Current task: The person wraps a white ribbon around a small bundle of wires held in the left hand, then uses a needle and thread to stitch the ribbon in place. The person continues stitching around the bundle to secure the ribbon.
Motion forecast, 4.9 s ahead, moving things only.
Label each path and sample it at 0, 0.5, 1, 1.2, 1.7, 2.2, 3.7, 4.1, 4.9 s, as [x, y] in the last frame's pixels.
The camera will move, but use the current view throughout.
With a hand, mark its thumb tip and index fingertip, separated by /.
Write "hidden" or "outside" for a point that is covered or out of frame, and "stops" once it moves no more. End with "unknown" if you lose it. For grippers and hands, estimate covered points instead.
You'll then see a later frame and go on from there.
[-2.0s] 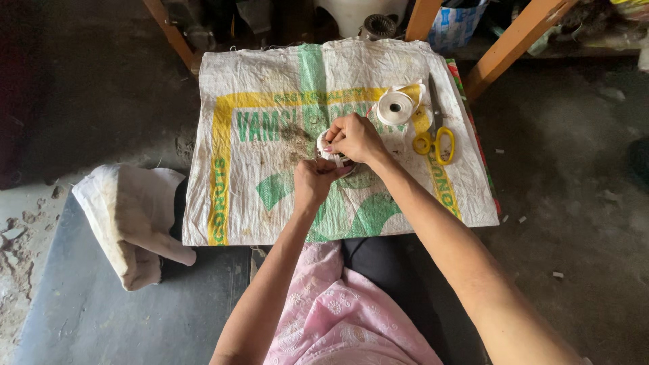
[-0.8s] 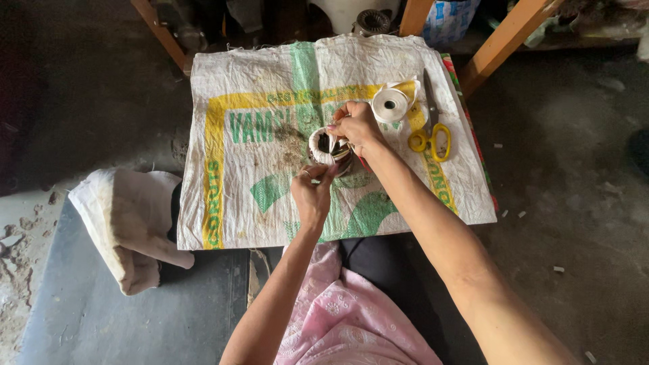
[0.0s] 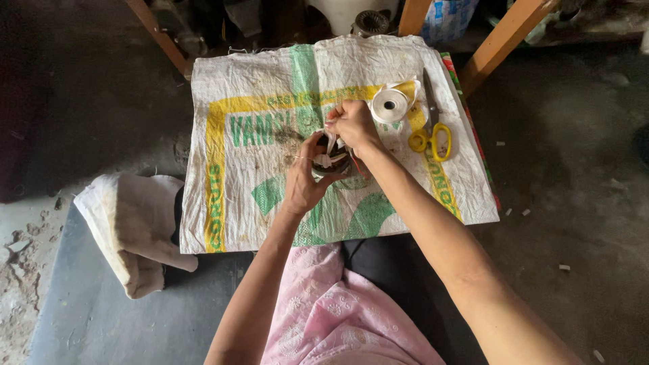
left hand: [345, 175]/[318, 130] [338, 168]/[313, 135] [330, 146]/[330, 146] [334, 145]/[323, 151] [325, 129]/[321, 133] [352, 186]/[317, 123] [348, 165]/[331, 128] [350, 167]/[331, 128] [338, 153]/[338, 148]
right hand: [324, 123]/[329, 116] [327, 110]/[331, 109] [318, 128]/[321, 126] [321, 126]/[323, 123] [329, 149]/[324, 132] [328, 128]/[329, 142] [334, 109]/[338, 127] [336, 112]/[339, 128] [328, 143]/[332, 143]

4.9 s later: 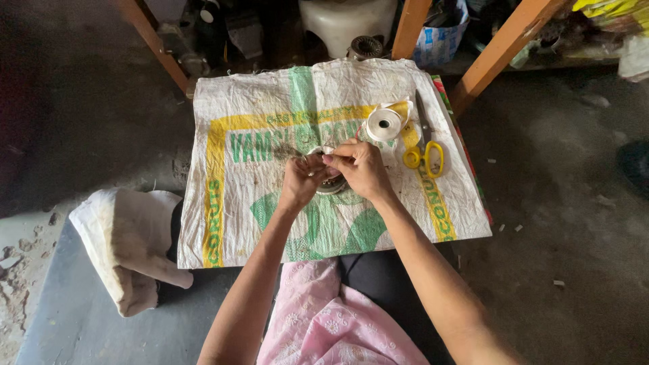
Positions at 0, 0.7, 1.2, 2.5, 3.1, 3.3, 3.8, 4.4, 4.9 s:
left hand: [335, 169]/[335, 164] [330, 165]/[332, 163] [334, 158]/[336, 160] stops
right hand: [325, 159]/[328, 160] [346, 146]/[342, 153] [349, 159]/[350, 158] [350, 161]/[346, 156] [353, 152]/[355, 149] [350, 161]/[360, 156] [344, 164]/[345, 160] stops

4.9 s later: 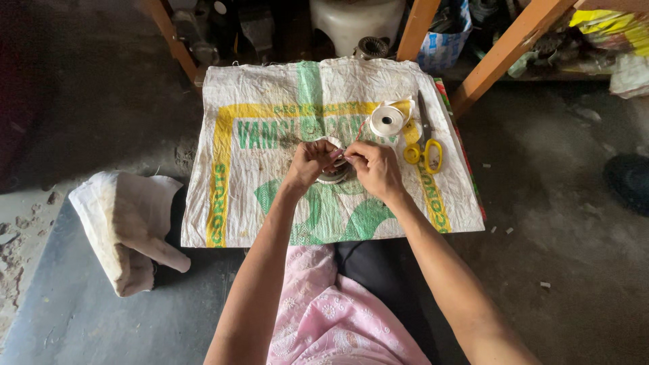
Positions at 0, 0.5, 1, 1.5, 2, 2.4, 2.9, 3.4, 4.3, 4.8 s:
right hand: [350, 157]/[349, 153] [346, 159]/[347, 155] [348, 158]/[349, 159] [354, 157]/[353, 154] [346, 158]/[355, 139] [345, 157]/[354, 143] [348, 158]/[355, 143] [351, 155]/[355, 139] [347, 160]/[347, 160] [347, 160]/[346, 161]

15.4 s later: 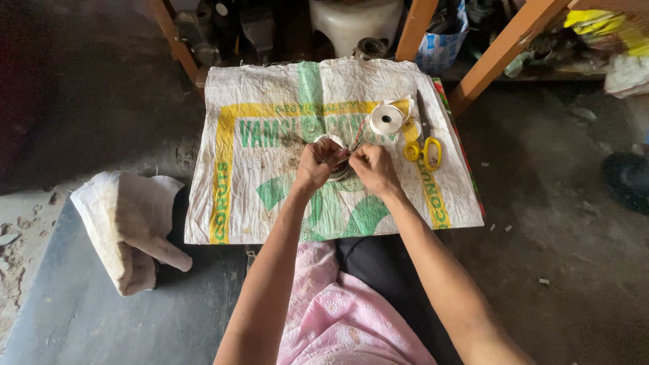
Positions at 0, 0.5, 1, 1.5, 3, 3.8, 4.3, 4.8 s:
right hand: [351, 158]/[356, 163] [366, 146]/[369, 151] [344, 165]/[348, 157] [346, 159]/[351, 161] [348, 157]/[348, 157] [358, 159]/[350, 159] [346, 157]/[349, 162] [352, 155]/[355, 159]

